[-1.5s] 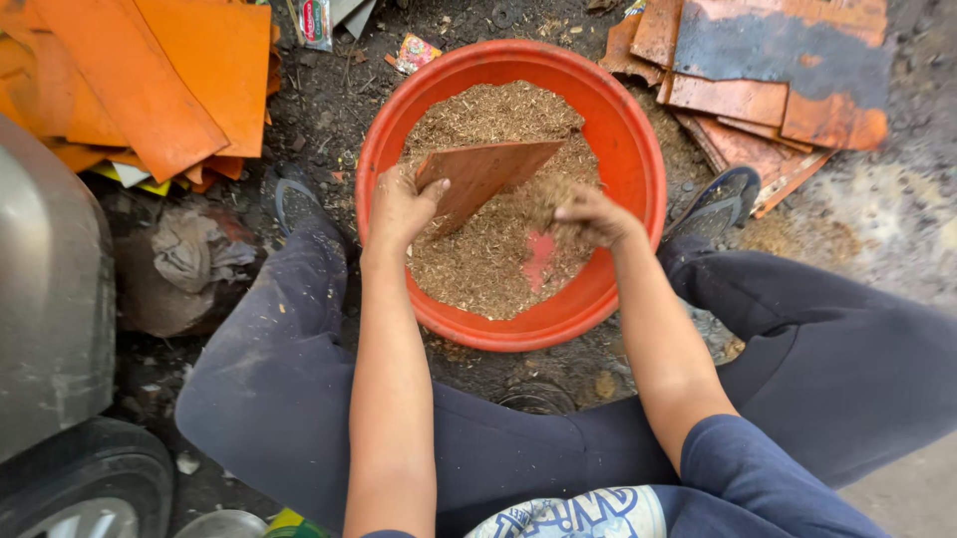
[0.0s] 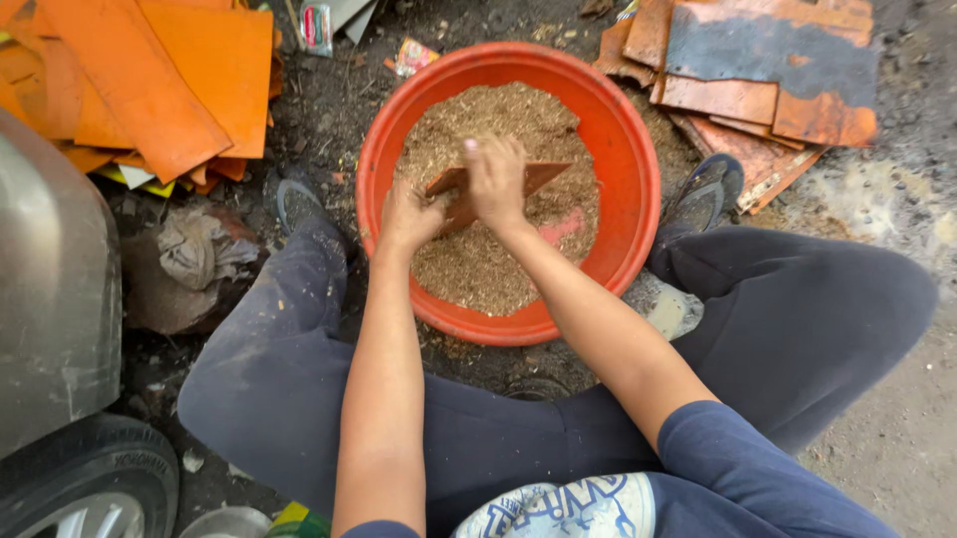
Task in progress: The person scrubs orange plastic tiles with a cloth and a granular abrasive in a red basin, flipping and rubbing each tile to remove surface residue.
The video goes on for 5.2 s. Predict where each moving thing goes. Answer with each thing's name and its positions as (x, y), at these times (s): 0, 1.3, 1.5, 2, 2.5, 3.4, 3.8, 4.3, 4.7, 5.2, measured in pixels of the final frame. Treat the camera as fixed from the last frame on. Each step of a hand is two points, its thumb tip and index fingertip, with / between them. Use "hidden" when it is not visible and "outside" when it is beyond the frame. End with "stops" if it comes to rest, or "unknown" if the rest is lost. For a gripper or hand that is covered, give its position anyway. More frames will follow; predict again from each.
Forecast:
T-shaped orange plastic tile: (493, 187) (493, 187) (463, 190) (473, 169) (479, 196) (470, 162) (471, 178) (485, 181) (492, 209) (498, 209)
left hand: (449, 198)/(443, 198) (446, 197)/(445, 188) (432, 200)/(428, 185) (437, 184)/(432, 172) (415, 212)/(408, 201) (426, 187)/(422, 172) (455, 176)/(422, 188) (498, 193)/(486, 155) (504, 237)/(498, 189) (505, 251)/(500, 201)
right hand: (482, 149)/(474, 155) (474, 171)/(466, 151) (527, 155)/(520, 150) (488, 303)/(517, 271) (616, 163)/(615, 159) (504, 289)/(510, 252) (534, 224)/(537, 202) (502, 164)/(493, 144) (491, 150)/(497, 128) (499, 148)/(500, 127)

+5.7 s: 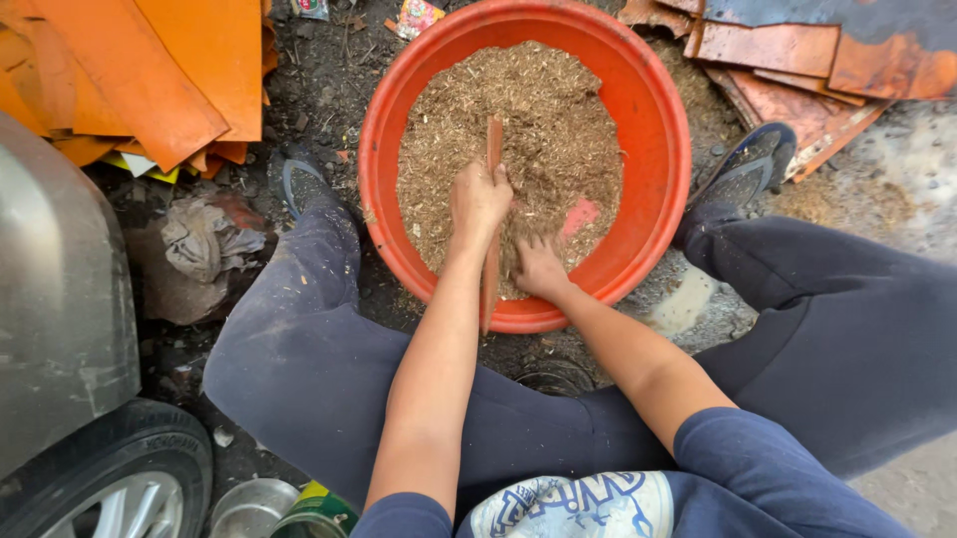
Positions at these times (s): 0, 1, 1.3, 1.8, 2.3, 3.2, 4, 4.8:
T-shaped orange plastic tile: (492, 224) (505, 190) (506, 179) (489, 178) (436, 159) (451, 181) (457, 155) (480, 174)
left hand: (503, 161)/(498, 165) (518, 194)/(524, 158) (500, 204)/(514, 149) (472, 167)/(471, 149) (409, 136)/(397, 115) (413, 143)/(410, 128) (404, 120)/(403, 125) (437, 134)/(430, 120)
right hand: (510, 269)/(515, 226) (532, 113)/(536, 94) (513, 112)/(510, 110) (568, 153)/(584, 141) (502, 272)/(508, 239) (518, 205)/(529, 185) (473, 148)/(490, 102) (498, 109)/(527, 61)

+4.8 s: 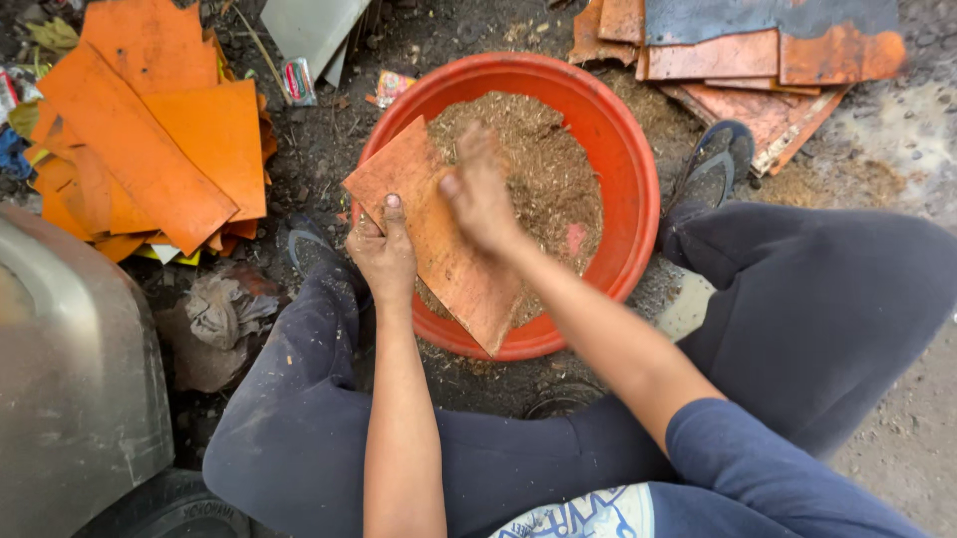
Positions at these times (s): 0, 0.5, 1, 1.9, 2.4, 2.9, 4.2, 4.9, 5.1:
T-shaped orange plastic tile: (440, 227) (440, 231) (425, 226) (454, 206) (545, 160) (456, 196) (458, 223) (410, 140) (407, 117)
left hand: (393, 199)/(388, 187) (381, 200)/(386, 209) (379, 192)/(377, 190) (431, 166)/(421, 168) (426, 203)/(400, 196) (378, 189)/(369, 182) (373, 204)/(373, 213) (406, 217)/(405, 214) (421, 209)/(425, 205)
right hand: (453, 164)/(474, 118) (547, 218)/(575, 190) (511, 189)/(505, 183) (474, 234)/(471, 200) (577, 187)/(563, 162) (522, 204)/(528, 187) (560, 203)/(563, 195) (521, 193)/(516, 183) (474, 204)/(471, 201)

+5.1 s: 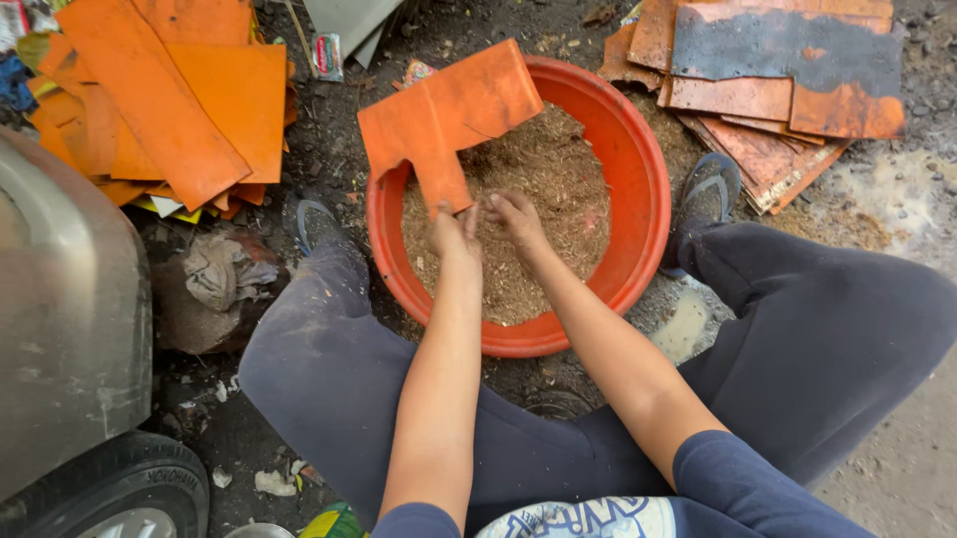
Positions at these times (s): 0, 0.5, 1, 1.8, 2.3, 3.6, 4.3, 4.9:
T-shaped orange plastic tile: (444, 117) (461, 87) (467, 121) (487, 101) (488, 125) (459, 97) (515, 111) (495, 49)
left hand: (446, 204)/(448, 202) (497, 273)/(469, 271) (523, 297)/(511, 266) (508, 291)/(490, 269) (504, 282)/(485, 270) (524, 241)/(506, 191) (262, 283)/(197, 278) (332, 277)/(305, 219)
right hand: (499, 203)/(495, 201) (517, 185)/(513, 177) (525, 177)/(518, 175) (543, 170)/(537, 166) (542, 197)/(535, 193) (552, 207)/(484, 190) (530, 246)/(497, 192) (511, 181)/(536, 131)

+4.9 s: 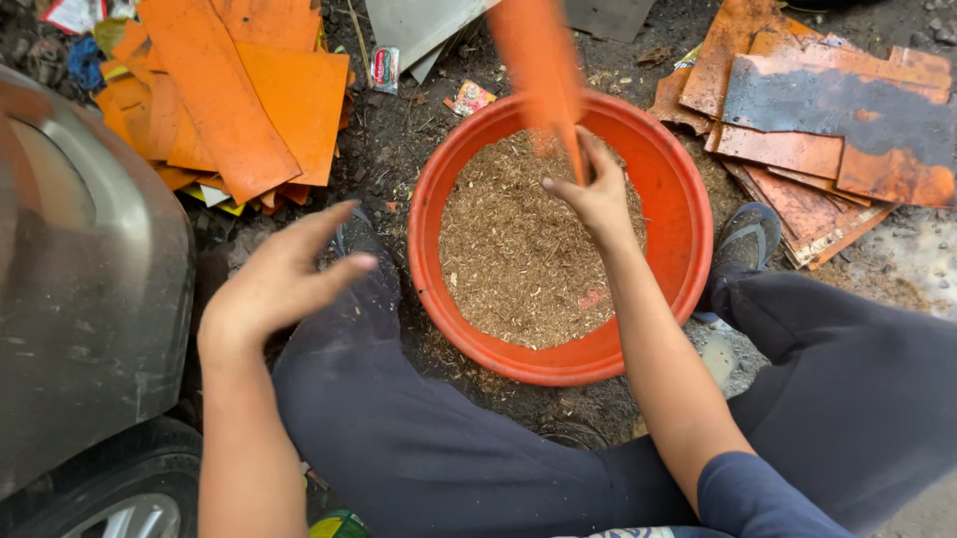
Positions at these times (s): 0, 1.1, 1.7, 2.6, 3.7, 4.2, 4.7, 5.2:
T-shaped orange plastic tile: (538, 63) (546, 136) (527, 144) (508, 129) (535, 130) (528, 136) (528, 120) (514, 134)
crumpled gray-brown cloth: (259, 266) (259, 266) (259, 266) (244, 255) (551, 200) (520, 195) (486, 135) (495, 181)
left hand: (360, 268)/(339, 208) (518, 328)/(508, 285) (516, 325)/(506, 289) (260, 262)/(225, 251) (548, 213)/(549, 191) (524, 208)/(525, 178) (475, 150)/(479, 125) (488, 195)/(490, 169)
right hand: (540, 192)/(569, 146) (573, 215)/(567, 207) (571, 212)/(568, 209) (573, 190)/(536, 187) (564, 204)/(543, 199) (555, 190)/(526, 187) (553, 183)/(518, 183) (539, 186)/(507, 188)

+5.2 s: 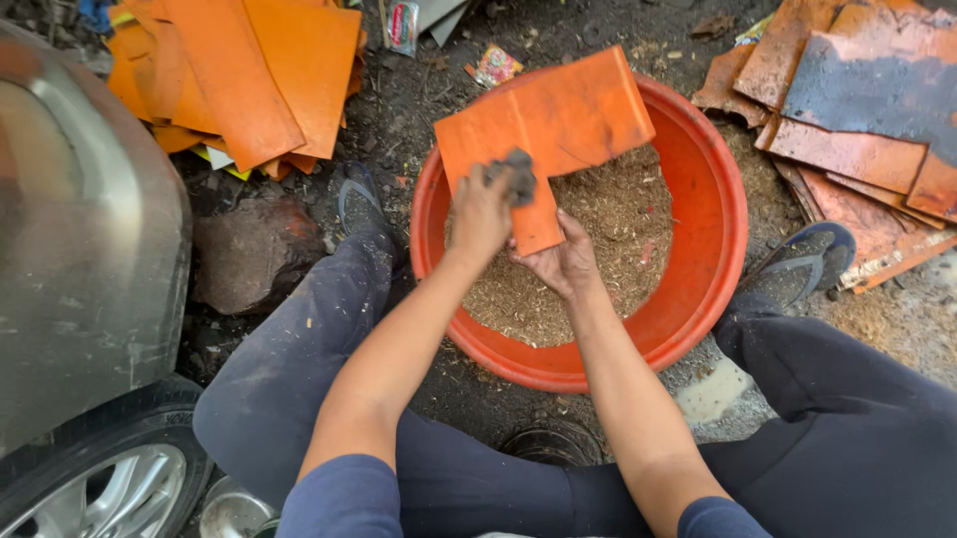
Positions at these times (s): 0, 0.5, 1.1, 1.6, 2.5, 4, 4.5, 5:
T-shaped orange plastic tile: (538, 131) (526, 129) (542, 137) (512, 143) (488, 157) (549, 100) (560, 131) (537, 150)
crumpled gray-brown cloth: (514, 178) (492, 142) (581, 174) (551, 78) (499, 79) (378, 137) (406, 77) (467, 157)
left hand: (502, 198)/(508, 167) (482, 161)/(488, 135) (556, 197)/(576, 162) (529, 120)/(533, 88) (494, 103)/(498, 70) (385, 138)/(360, 127) (402, 80)/(371, 63) (464, 163)/(447, 139)
right hand: (561, 199)/(524, 195) (515, 220)/(498, 216) (529, 220)/(519, 213) (502, 256)/(494, 248) (497, 254)/(490, 246) (561, 243)/(557, 222) (596, 228)/(609, 170) (552, 237)/(552, 231)

